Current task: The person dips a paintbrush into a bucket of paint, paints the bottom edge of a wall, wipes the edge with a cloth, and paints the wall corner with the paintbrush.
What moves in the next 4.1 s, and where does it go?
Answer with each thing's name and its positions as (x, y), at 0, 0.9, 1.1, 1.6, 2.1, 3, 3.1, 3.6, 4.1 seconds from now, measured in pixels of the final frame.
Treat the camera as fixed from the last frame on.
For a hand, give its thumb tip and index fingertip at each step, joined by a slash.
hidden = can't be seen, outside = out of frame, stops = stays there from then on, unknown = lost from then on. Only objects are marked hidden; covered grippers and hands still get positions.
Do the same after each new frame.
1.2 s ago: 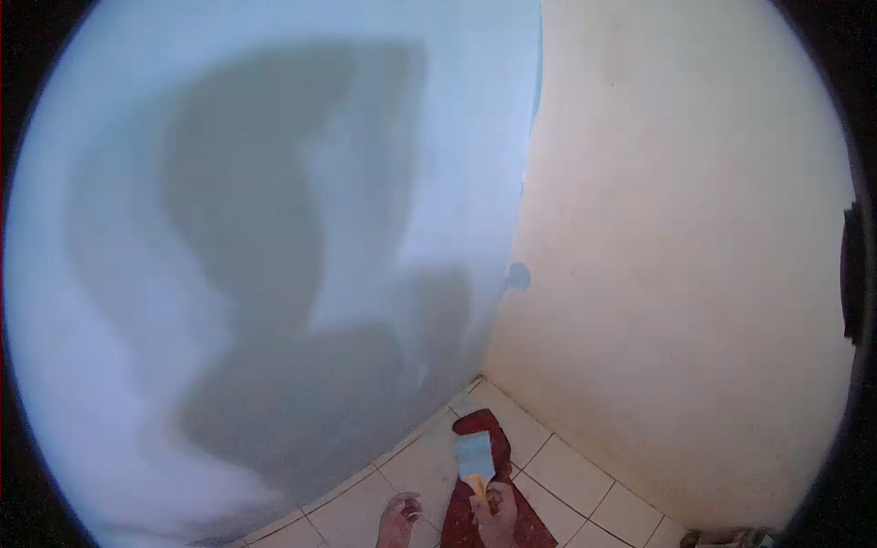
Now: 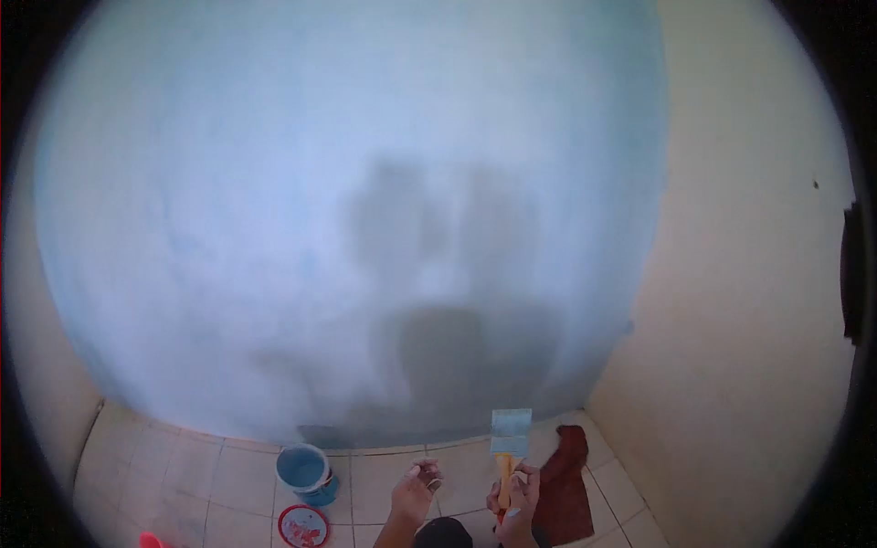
paintbrush with wooden handle: (507, 456) (470, 468) (476, 481) (419, 516) (354, 516) (296, 464) (294, 464) (292, 466) (294, 453)
left hand: (415, 470)/(430, 462) (355, 474)/(365, 465) (354, 484)/(364, 474) (312, 535)/(324, 526) (276, 541)/(286, 535) (247, 497)/(253, 493) (242, 498)/(248, 494) (253, 491)/(259, 489) (253, 493)/(259, 490)
right hand: (517, 476)/(516, 471) (480, 490)/(478, 479) (487, 503)/(483, 491) (434, 537)/(433, 525) (369, 534)/(370, 525) (304, 469)/(306, 468) (300, 464)/(303, 465) (291, 464)/(294, 466) (303, 448)/(303, 452)

